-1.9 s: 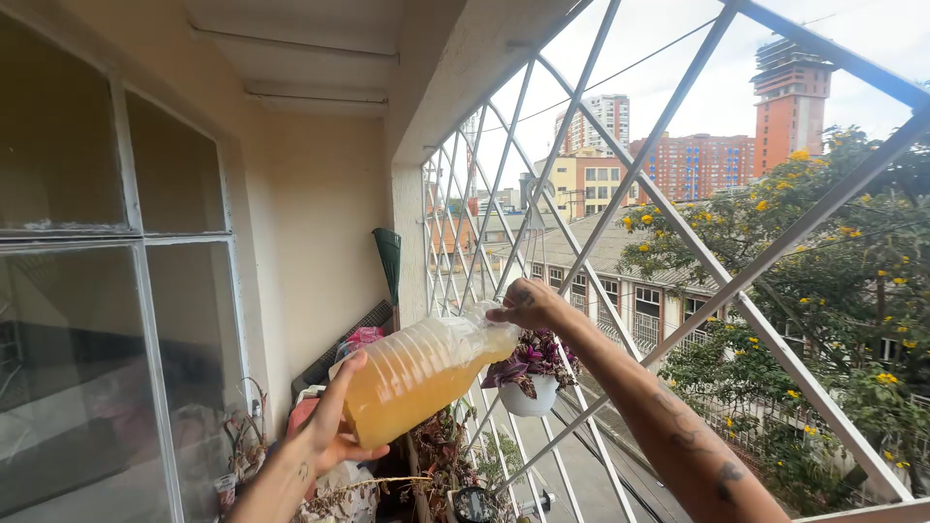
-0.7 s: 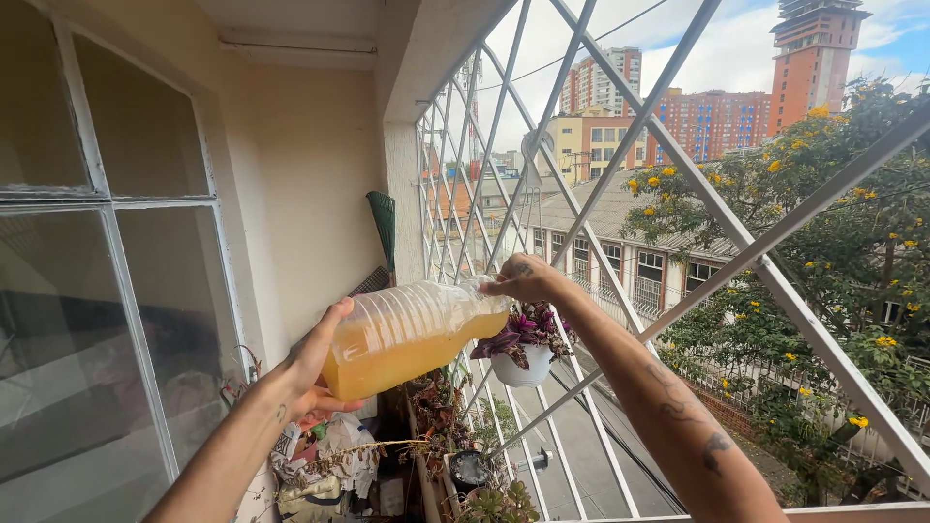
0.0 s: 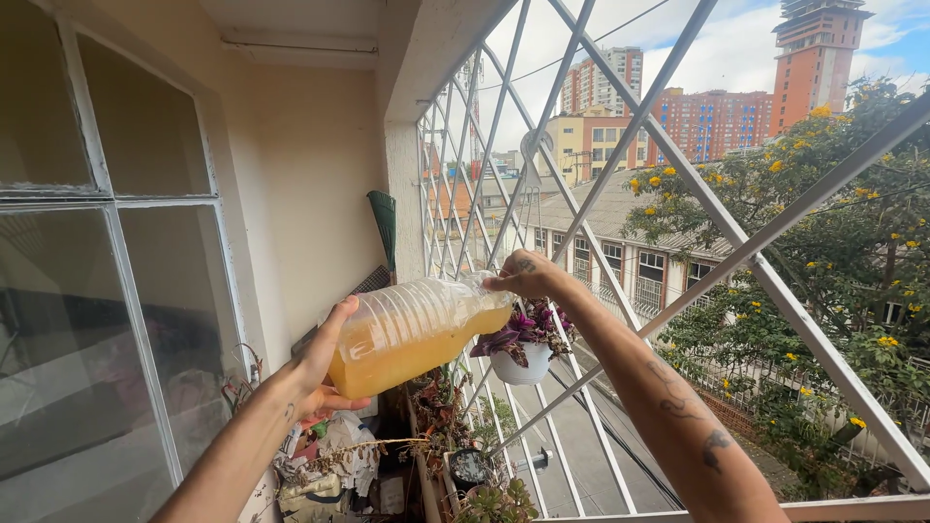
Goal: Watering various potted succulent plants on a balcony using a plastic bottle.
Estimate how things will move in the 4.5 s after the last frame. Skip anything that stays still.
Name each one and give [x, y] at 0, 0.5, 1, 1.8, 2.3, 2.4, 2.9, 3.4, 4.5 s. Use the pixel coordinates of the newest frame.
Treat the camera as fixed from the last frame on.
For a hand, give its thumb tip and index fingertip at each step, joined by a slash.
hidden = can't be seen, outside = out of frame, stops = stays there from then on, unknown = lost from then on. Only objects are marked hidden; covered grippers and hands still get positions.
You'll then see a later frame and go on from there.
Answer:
large clear plastic bottle: [411, 333] [413, 330] [413, 329] [417, 327] [417, 331] [418, 332] [422, 395] outside outside
left hand: [351, 299]/[356, 328] [352, 296]/[355, 322] [352, 295]/[361, 327] [359, 292]/[369, 320] [358, 302]/[379, 332] [361, 308]/[378, 334] [353, 415]/[398, 412] outside outside
right hand: [485, 285]/[505, 292] [486, 284]/[505, 290] [485, 282]/[505, 285] [491, 278]/[511, 287] [489, 276]/[506, 279] [489, 274]/[507, 276] [473, 315]/[492, 289] [463, 501]/[486, 455] outside

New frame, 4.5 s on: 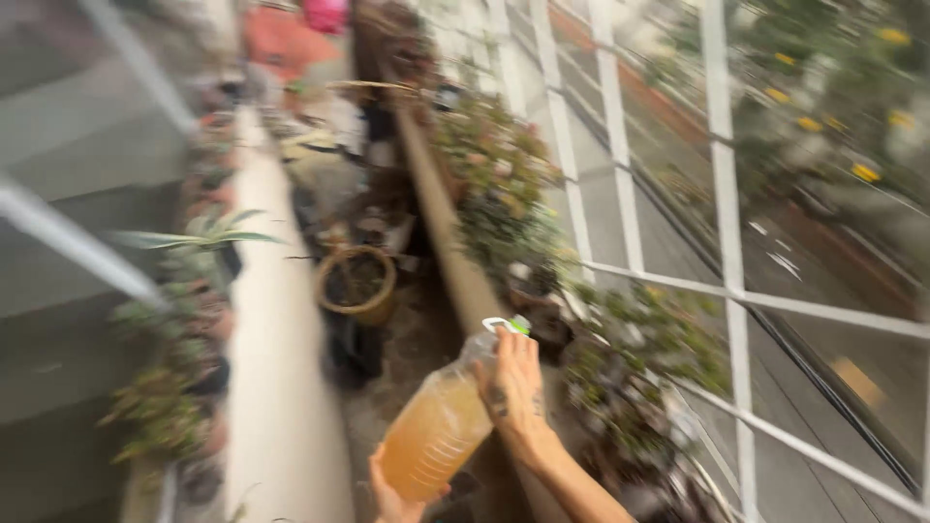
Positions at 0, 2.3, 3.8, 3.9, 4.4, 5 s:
large clear plastic bottle: [440, 421] [357, 326] [363, 321] [363, 319] [361, 329] [355, 342]
left hand: [374, 445]/[415, 435] [355, 366]/[372, 360] [356, 347]/[374, 348] [354, 346]/[373, 347] [351, 356]/[369, 359] [348, 372]/[365, 376]
right hand: [478, 364]/[497, 328] [352, 290]/[344, 285] [361, 289]/[353, 285] [359, 288]/[352, 283] [359, 295]/[352, 291] [346, 310]/[340, 304]

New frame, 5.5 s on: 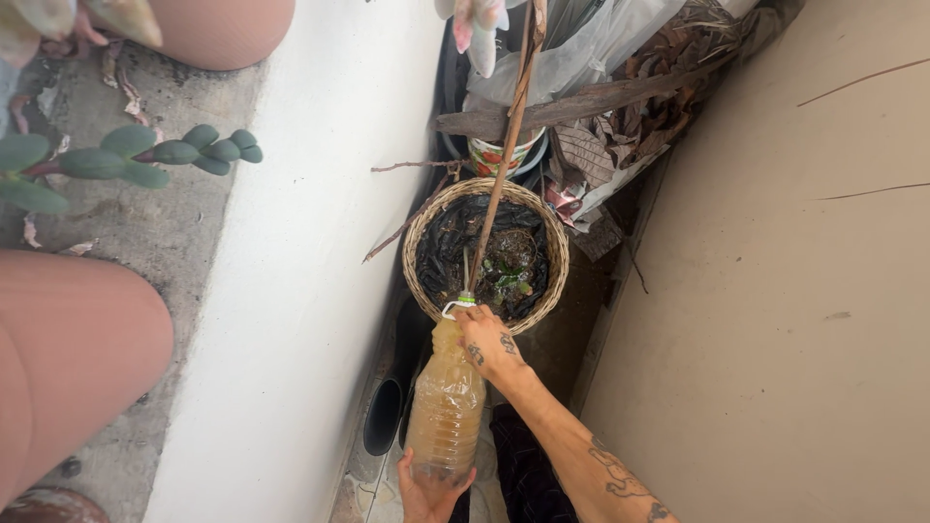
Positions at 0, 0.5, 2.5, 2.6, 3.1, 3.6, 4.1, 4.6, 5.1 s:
large clear plastic bottle: [446, 404] [475, 387] hidden hidden hidden hidden hidden hidden hidden
left hand: [407, 448]/[432, 437] [430, 427]/[454, 422] unknown
right hand: [463, 343]/[459, 314] [504, 327]/[499, 299] unknown

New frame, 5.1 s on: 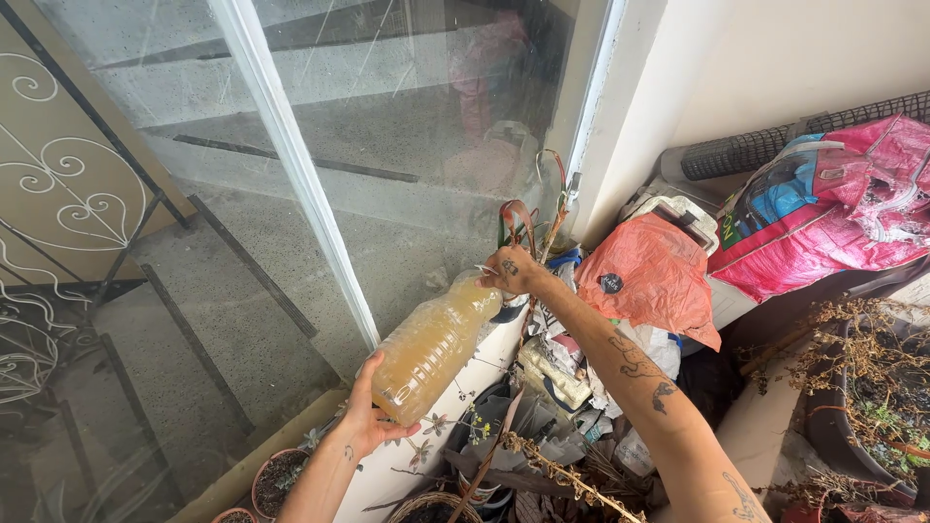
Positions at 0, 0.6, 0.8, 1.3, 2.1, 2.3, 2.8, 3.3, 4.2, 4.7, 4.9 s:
large clear plastic bottle: [430, 347] [431, 344] [431, 344] [430, 344] [428, 346] [428, 343] [396, 373] [297, 478] [275, 506] stops
left hand: [375, 352]/[391, 374] [376, 352]/[391, 373] [376, 352]/[392, 373] [375, 351]/[389, 371] [372, 353]/[384, 372] [372, 356]/[390, 374] [322, 393]/[355, 399] [199, 502]/[238, 507] outside outside outside
right hand: [475, 285]/[495, 277] [474, 283]/[490, 270] [474, 281]/[491, 271] [473, 282]/[494, 274] [472, 282]/[490, 270] [475, 276]/[489, 265] [450, 297]/[477, 280] [367, 386]/[394, 360] [345, 411]/[378, 388] stops

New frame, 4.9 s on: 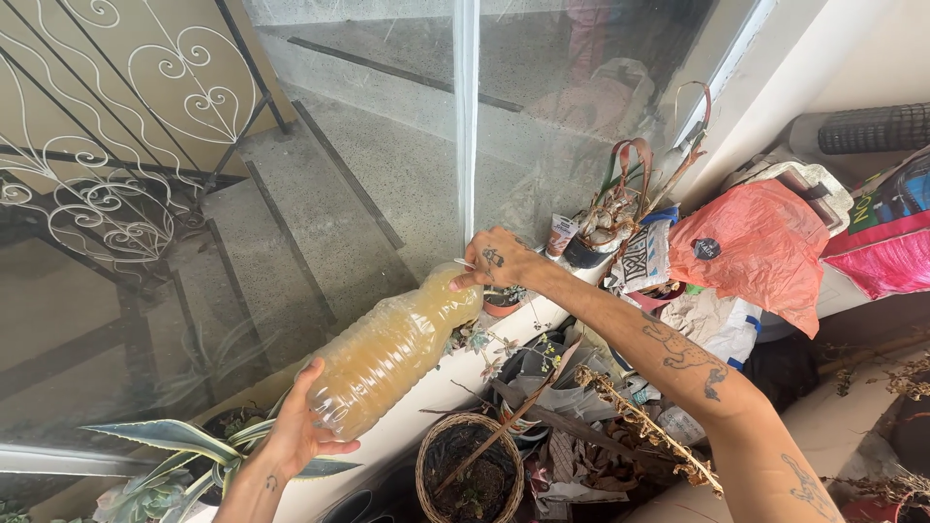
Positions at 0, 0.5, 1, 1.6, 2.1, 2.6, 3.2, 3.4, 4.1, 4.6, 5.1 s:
large clear plastic bottle: [388, 354] [378, 356] [367, 355] [372, 345] [368, 345] [366, 345] [363, 344] [363, 343] [367, 334] [336, 352] [287, 412]
left hand: [315, 359]/[337, 378] [303, 358]/[325, 374] [292, 349]/[316, 363] [296, 339]/[323, 349] [294, 336]/[317, 351] [291, 334]/[309, 349] [290, 334]/[309, 349] [290, 334]/[309, 348] [289, 330]/[310, 343] [247, 349]/[281, 357] [183, 416]/[240, 413]
right hand: [453, 292]/[482, 277] [446, 292]/[475, 274] [447, 295]/[474, 278] [446, 292]/[474, 279] [442, 296]/[469, 283] [440, 296]/[468, 284] [440, 293]/[469, 278] [441, 293]/[469, 278] [441, 285]/[470, 266] [426, 295]/[462, 274] [379, 350]/[418, 324]

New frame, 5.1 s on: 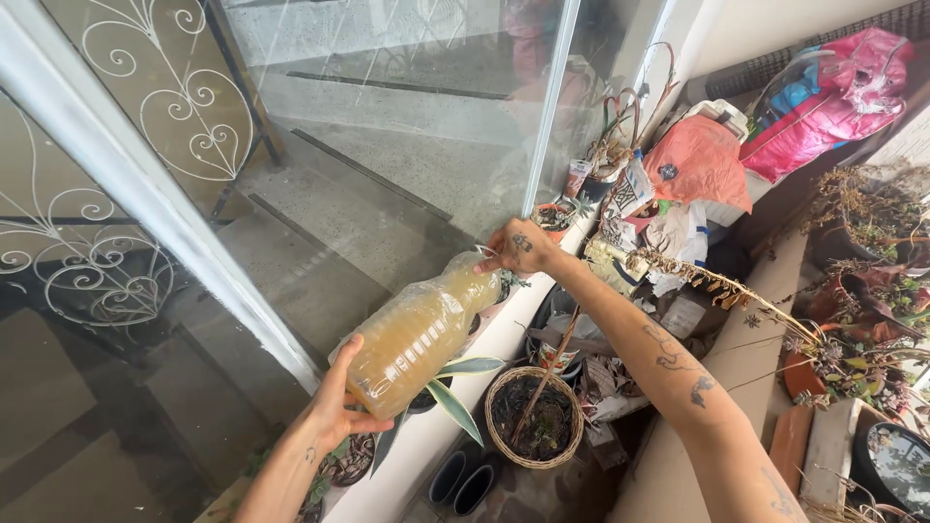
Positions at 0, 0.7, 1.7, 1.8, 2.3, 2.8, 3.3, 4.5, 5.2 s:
large clear plastic bottle: [416, 337] [389, 361] [387, 359] [385, 361] [369, 388] [365, 390] [363, 388] [329, 412] [294, 468]
left hand: [354, 337]/[368, 355] [319, 361]/[333, 381] [315, 369]/[327, 388] [311, 372]/[325, 390] [289, 393]/[303, 412] [286, 395]/[298, 414] [286, 393]/[297, 409] [241, 432]/[265, 439] [195, 498]/[213, 501]
right hand: [477, 274]/[493, 258] [449, 294]/[466, 278] [445, 290]/[462, 271] [444, 291]/[462, 272] [433, 313]/[455, 293] [431, 320]/[454, 301] [430, 318]/[451, 299] [403, 326]/[433, 305] [364, 374]/[393, 344]

